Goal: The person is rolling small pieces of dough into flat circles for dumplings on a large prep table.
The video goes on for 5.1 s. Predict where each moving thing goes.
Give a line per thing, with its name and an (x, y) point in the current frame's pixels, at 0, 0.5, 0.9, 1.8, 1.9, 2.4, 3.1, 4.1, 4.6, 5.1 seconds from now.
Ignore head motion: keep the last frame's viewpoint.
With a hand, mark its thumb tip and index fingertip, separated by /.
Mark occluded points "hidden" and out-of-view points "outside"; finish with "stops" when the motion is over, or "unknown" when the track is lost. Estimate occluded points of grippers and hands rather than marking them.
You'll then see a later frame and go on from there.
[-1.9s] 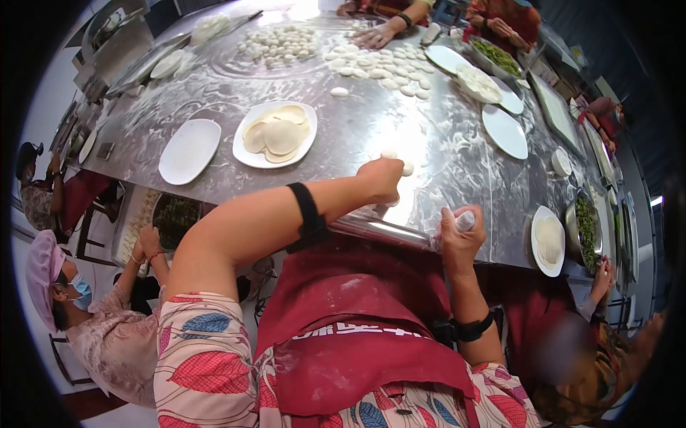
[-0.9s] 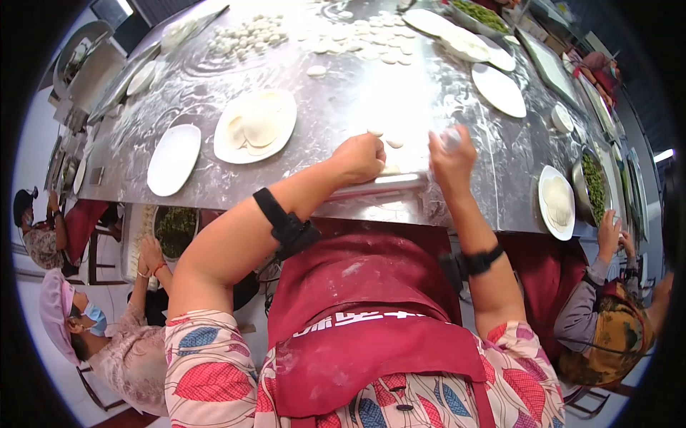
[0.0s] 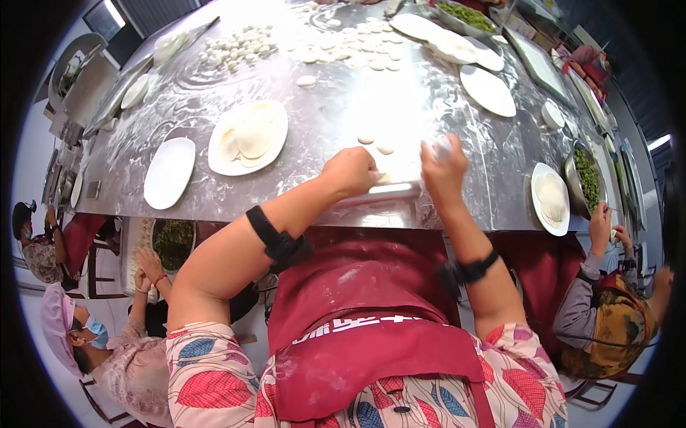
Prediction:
steel rolling pin with handle: (376, 193) (358, 225) (373, 202) (371, 214) (368, 202) (371, 199) (373, 194) (357, 213) (363, 210) (366, 208)
small dough piece: (383, 178) (354, 180) (384, 184) (383, 181) (381, 182) (385, 180) (386, 174) (264, 133) hidden hidden
left hand: (374, 175)/(370, 172) (352, 173)/(350, 169) (377, 179)/(370, 179) (379, 177)/(374, 175) (376, 179)/(373, 176) (380, 177)/(375, 177) (382, 169)/(378, 169) (254, 101)/(246, 98) (364, 148)/(366, 139) (364, 165)/(357, 136)
right hand: (423, 145)/(437, 144) (433, 205)/(445, 210) (428, 159)/(440, 158) (430, 173)/(442, 171) (427, 158)/(439, 158) (425, 151)/(437, 149) (421, 144)/(433, 141) (433, 173)/(444, 179) (435, 170)/(443, 177) (440, 177)/(445, 176)

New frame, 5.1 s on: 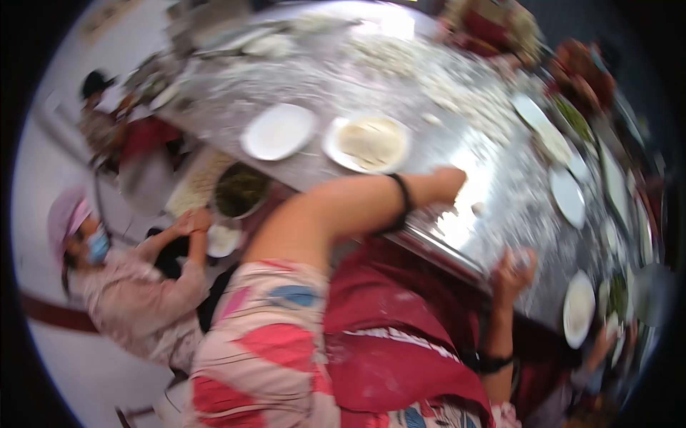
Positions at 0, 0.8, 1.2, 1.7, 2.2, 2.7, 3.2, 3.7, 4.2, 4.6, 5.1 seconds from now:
steel rolling pin with handle: (443, 250) (456, 237) (456, 233) (454, 231) (453, 235) (453, 243) (451, 251) (449, 253) (450, 254) (439, 248) (442, 250)
small dough piece: (461, 199) hidden hidden (468, 220) (469, 226) (468, 231) (465, 235) (465, 235) (469, 239) (390, 143) (375, 133)
left hand: (453, 215)/(457, 187) (466, 223)/(464, 220) (466, 226)/(466, 222) (464, 221)/(465, 219) (468, 225)/(465, 223) (468, 226)/(465, 223) (466, 227)/(465, 224) (466, 226)/(468, 223) (462, 240)/(465, 226) (395, 146)/(397, 136) (465, 170)/(462, 163)
right hand: (511, 251)/(515, 252) (508, 212)/(518, 213) (507, 209)/(518, 209) (505, 203)/(516, 204) (508, 210)/(519, 211) (509, 223)/(518, 226) (508, 237)/(519, 241) (506, 241)/(517, 243) (509, 237)/(518, 243) (509, 242)/(516, 251) (508, 245)/(515, 253)

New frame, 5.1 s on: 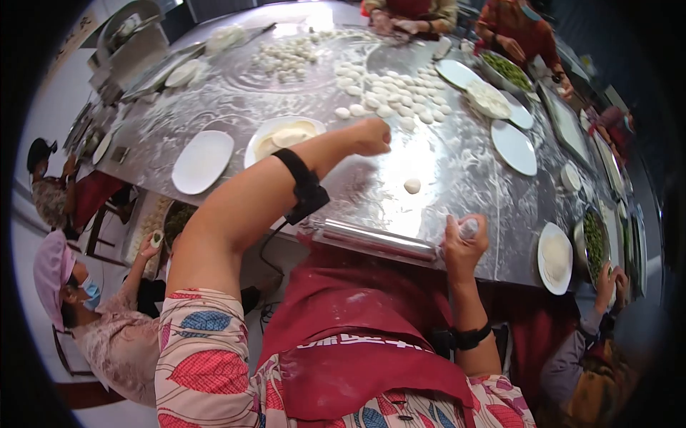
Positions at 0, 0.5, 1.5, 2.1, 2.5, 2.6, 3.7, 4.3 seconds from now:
steel rolling pin with handle: (379, 240) (390, 245) (391, 225) (388, 229) (388, 226) (385, 243) (394, 214) (389, 233)
small dough piece: (413, 186) (412, 199) hidden (401, 215) (407, 212) (401, 220) (408, 202) (410, 214)
left hand: (387, 151)/(384, 144) (415, 205)/(414, 191) (395, 209)/(390, 207) (394, 209)/(395, 205) (404, 211)/(402, 208) (397, 209)/(398, 205) (408, 204)/(404, 202) (404, 209)/(404, 206)
right hand: (450, 218)/(460, 224) (448, 219)/(459, 225) (447, 188)/(458, 187) (447, 194)/(459, 193) (445, 187)/(457, 188) (446, 218)/(459, 220) (441, 176)/(455, 172) (446, 202)/(459, 202)

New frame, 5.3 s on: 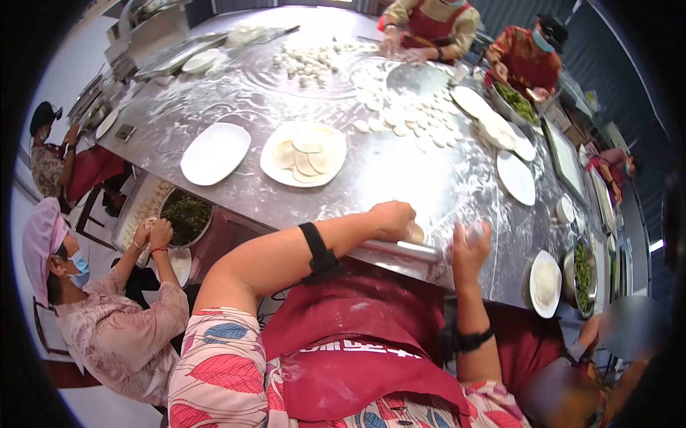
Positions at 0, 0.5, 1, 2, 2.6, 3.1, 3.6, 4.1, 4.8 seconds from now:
steel rolling pin with handle: (399, 249) (387, 254) (387, 251) (392, 255) (385, 251) (387, 251) (397, 251) (415, 228) (415, 228)
small dough piece: (413, 233) (303, 158) (315, 143) (308, 149) (305, 139) (301, 139) hidden hidden hidden
white plate of dumpling wrappers: (303, 153) (303, 153) (303, 153) (303, 153) (303, 153) (303, 153) (321, 151) (478, 179) (508, 208)
left hand: (409, 233)/(405, 225) (304, 145)/(302, 144) (306, 137)/(291, 133) (297, 133)/(299, 121) (294, 127)/(293, 125) (264, 160)/(259, 159) (280, 165)/(283, 162) (426, 184)/(426, 177) (462, 223)/(458, 203)
right hand: (458, 224)/(467, 226) (459, 236)/(468, 243) (459, 235)/(469, 242) (453, 241)/(460, 243) (458, 238)/(467, 245) (458, 238)/(467, 244) (453, 236)/(466, 238) (487, 219)/(489, 203) (512, 250)/(506, 240)

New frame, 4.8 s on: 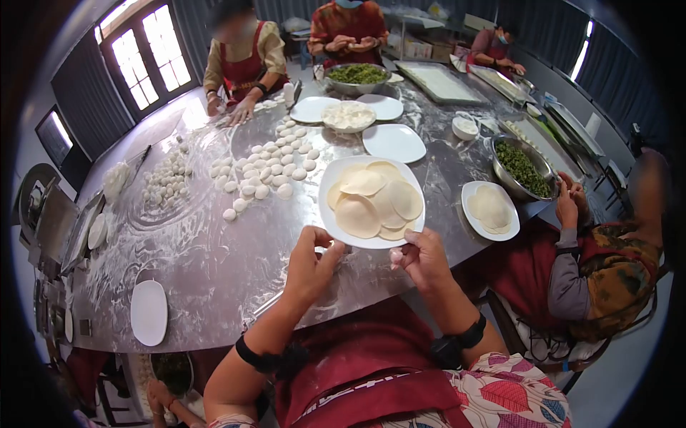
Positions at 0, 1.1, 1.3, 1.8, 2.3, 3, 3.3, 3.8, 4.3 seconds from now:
steel rolling pin with handle: (277, 302) (304, 277) (303, 278) (298, 284) (296, 289) stops
white plate of dumpling wrappers: (372, 202) (448, 148) (445, 149) (445, 149) (445, 149) (445, 149) (445, 149) (445, 149) hidden
empty white plate: (393, 142) (393, 142) (390, 143) (384, 187) (380, 195) stops
empty white plate: (149, 312) (149, 312) (149, 312) (149, 312) (149, 312) (172, 287) (182, 276) stops
left hand: (338, 249)/(325, 234) (304, 301)/(291, 278) (304, 301)/(291, 279) (302, 302)/(288, 280) (232, 313)/(219, 304) (174, 310)/(161, 311) (188, 309)/(170, 305) (263, 328)/(254, 305) (258, 325)/(252, 302)
right hand: (409, 231)/(397, 227) (425, 156)/(427, 158) (404, 152)/(404, 155) (410, 201)/(408, 203) (336, 252)/(345, 215) (340, 246)/(340, 233) (356, 255)/(354, 238) (360, 216)/(349, 195) (267, 167)/(260, 150)

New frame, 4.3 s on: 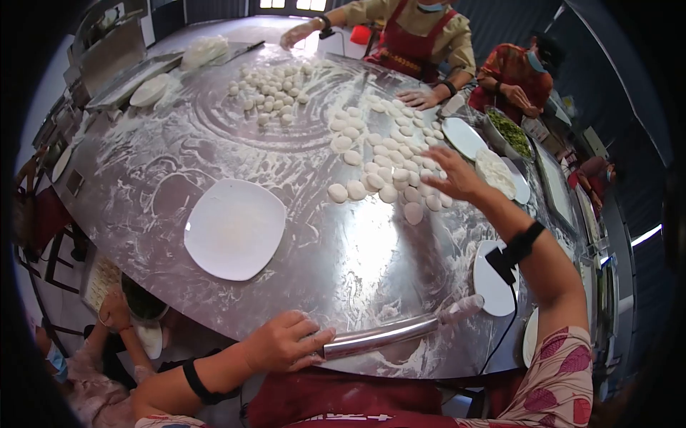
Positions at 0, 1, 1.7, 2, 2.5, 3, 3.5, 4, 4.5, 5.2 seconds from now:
steel rolling pin with handle: (377, 337) (371, 338) (373, 338) (373, 339) (376, 341) (376, 338) (374, 340) (377, 336) (377, 334) (403, 326)
pile of small dough discs: (391, 160) (383, 220) (391, 223) (378, 217) (397, 220) (380, 218) (376, 211) (389, 220) stops
left hand: (318, 358)/(332, 335) (311, 347)/(329, 328) (313, 354)/(327, 326) (312, 353)/(328, 330) (317, 356)/(330, 334) (315, 358)/(331, 334) (312, 361)/(327, 336) (316, 364)/(328, 343) (379, 317)/(368, 304) (416, 291)/(416, 277)
right hand: (423, 180)/(423, 154) (380, 205)/(381, 180) (324, 137)/(330, 121) (356, 213)/(350, 189) (432, 146)/(441, 139) (347, 181)/(352, 153) (349, 281)/(324, 250) (458, 323)/(458, 300) (466, 345)/(469, 344) (470, 345)/(468, 343)

